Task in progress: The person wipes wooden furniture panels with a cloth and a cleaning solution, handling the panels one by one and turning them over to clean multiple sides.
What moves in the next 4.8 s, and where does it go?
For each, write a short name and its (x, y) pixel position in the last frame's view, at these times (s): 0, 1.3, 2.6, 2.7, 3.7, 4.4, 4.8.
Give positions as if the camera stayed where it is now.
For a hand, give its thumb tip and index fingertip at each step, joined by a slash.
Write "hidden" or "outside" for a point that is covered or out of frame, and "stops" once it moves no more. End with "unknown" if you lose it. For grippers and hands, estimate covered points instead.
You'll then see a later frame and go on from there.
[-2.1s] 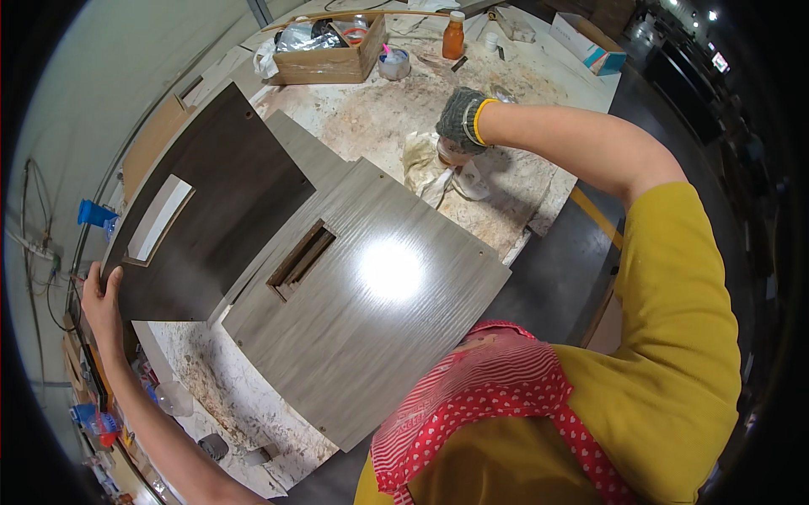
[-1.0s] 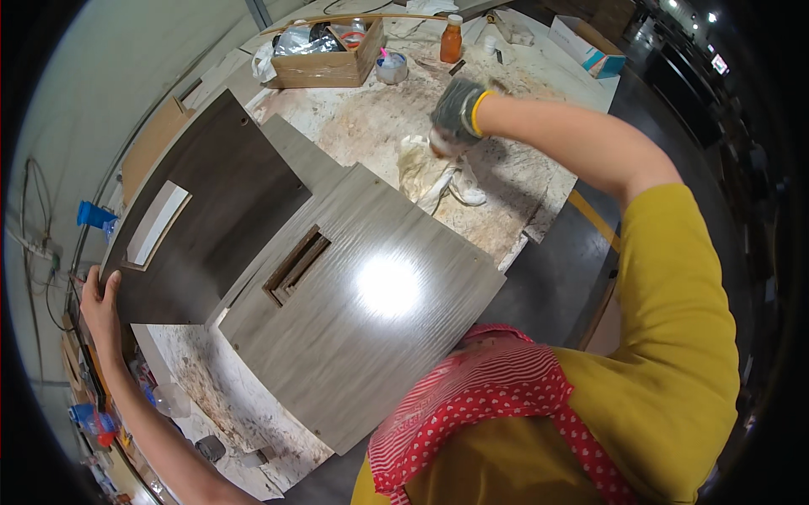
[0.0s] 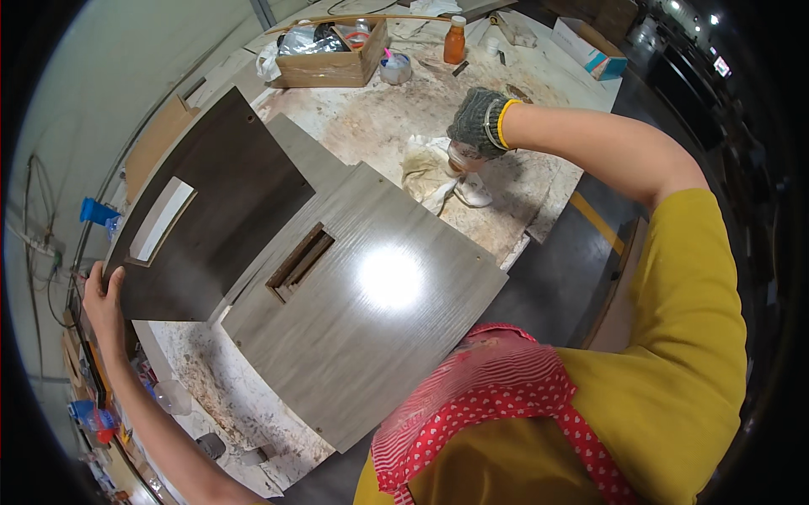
dark wood-grain panel with slot: (210, 222) (208, 218) (210, 219) (211, 218) (200, 234) (210, 233) (196, 271)
stained white cloth: (432, 174) (432, 174) (432, 174) (432, 174) (432, 174) (380, 53) (121, 237)
clear labeled bottle of cleaning solution: (463, 157) (482, 149) (487, 154) (490, 151) (480, 103) stops
left hand: (114, 268)/(102, 265) (114, 265)/(107, 260) (125, 278)/(109, 265) (123, 282)/(107, 267) (115, 305)/(97, 291) (124, 318)/(116, 299) (129, 315)/(120, 296)
right hand: (468, 159)/(478, 143) (489, 162)/(489, 152) (505, 161)/(499, 144) (508, 163)/(502, 144) (467, 143)/(476, 119) (393, 46)/(397, 19) (139, 268)/(121, 256)

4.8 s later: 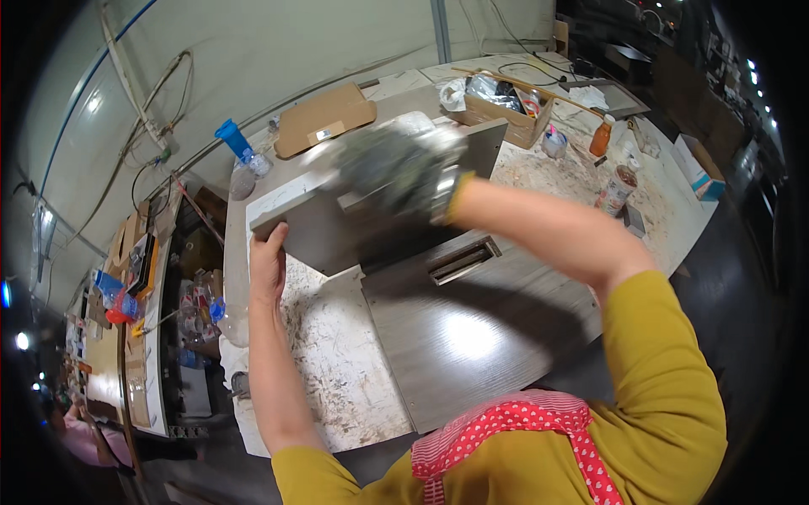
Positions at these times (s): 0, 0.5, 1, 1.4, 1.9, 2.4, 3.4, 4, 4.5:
dark wood-grain panel with slot: (373, 225) (411, 204) (398, 196) (407, 182) (400, 200) (409, 204) (422, 246) (432, 240) (457, 220)
stained white cloth: (331, 158) (254, 207) (231, 204) (288, 151) (459, 86) (437, 95) (464, 142) (540, 124) (308, 245)
left hand: (284, 224)/(276, 206) (285, 229)/(286, 213) (285, 214)/(290, 199) (311, 200)/(306, 183) (310, 198)/(307, 182) (317, 215)/(309, 198) (342, 268)/(337, 257) (360, 278)/(357, 261) (348, 277)/(348, 273)
right hand: (357, 187)/(345, 168) (294, 229)/(284, 210) (258, 221)/(246, 211) (321, 178)/(312, 164) (457, 101)/(457, 88) (447, 118)/(447, 110) (456, 170)/(458, 146) (547, 128)/(551, 105) (350, 280)/(329, 262)

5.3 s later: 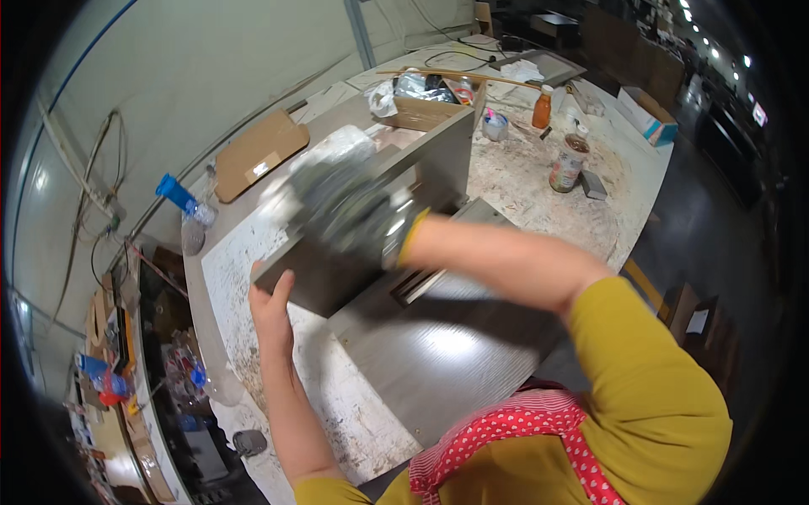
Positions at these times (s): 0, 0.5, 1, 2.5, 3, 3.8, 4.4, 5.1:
dark wood-grain panel with slot: (386, 208) (373, 223) (377, 209) (397, 233) (359, 224) (364, 223) (384, 222) (468, 182)
stained white cloth: (283, 199) (399, 101) (454, 75) (270, 154) (361, 93) (410, 97) (411, 108) (500, 69)
left hand: (286, 268)/(279, 263) (279, 270)/(265, 254) (270, 269)/(260, 251) (310, 254)/(288, 226) (262, 259)/(235, 229) (245, 301)/(225, 276) (336, 195)/(307, 147) (385, 134)/(365, 122)
right hand: (325, 215)/(316, 198) (400, 122)/(398, 115) (452, 99)/(455, 93) (365, 197)/(331, 178) (394, 128)/(373, 108) (426, 96)/(419, 71) (448, 86)/(419, 86) (515, 96)/(499, 52)

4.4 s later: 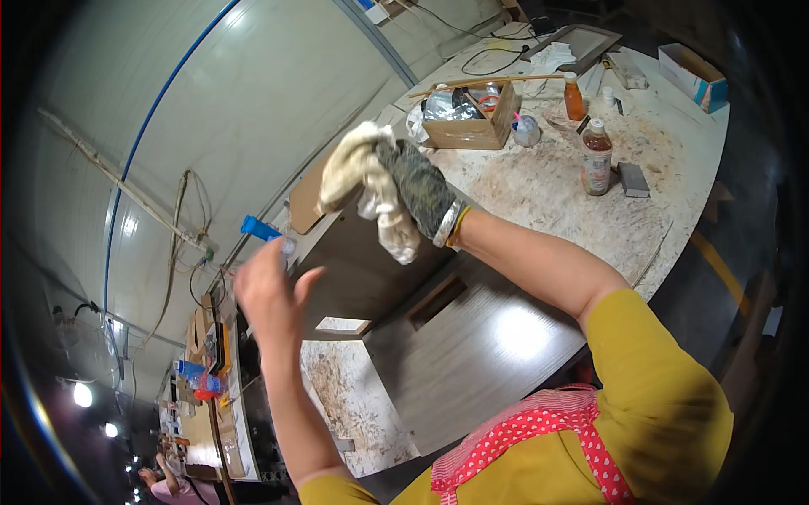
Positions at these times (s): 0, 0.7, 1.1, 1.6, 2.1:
dark wood-grain panel with slot: (354, 278) (361, 263) (324, 301) (319, 335) (336, 318)
stained white cloth: (364, 179) (353, 170) (373, 205) (361, 239) (376, 217)
left hand: (313, 265)/(283, 241) (311, 234)/(300, 226) (251, 316)/(248, 306) (258, 370)/(248, 357) (245, 374)/(237, 358)
right hand: (389, 150)/(373, 153) (372, 189)/(354, 149) (389, 228)/(363, 206) (364, 250)/(353, 231) (380, 228)/(371, 215)

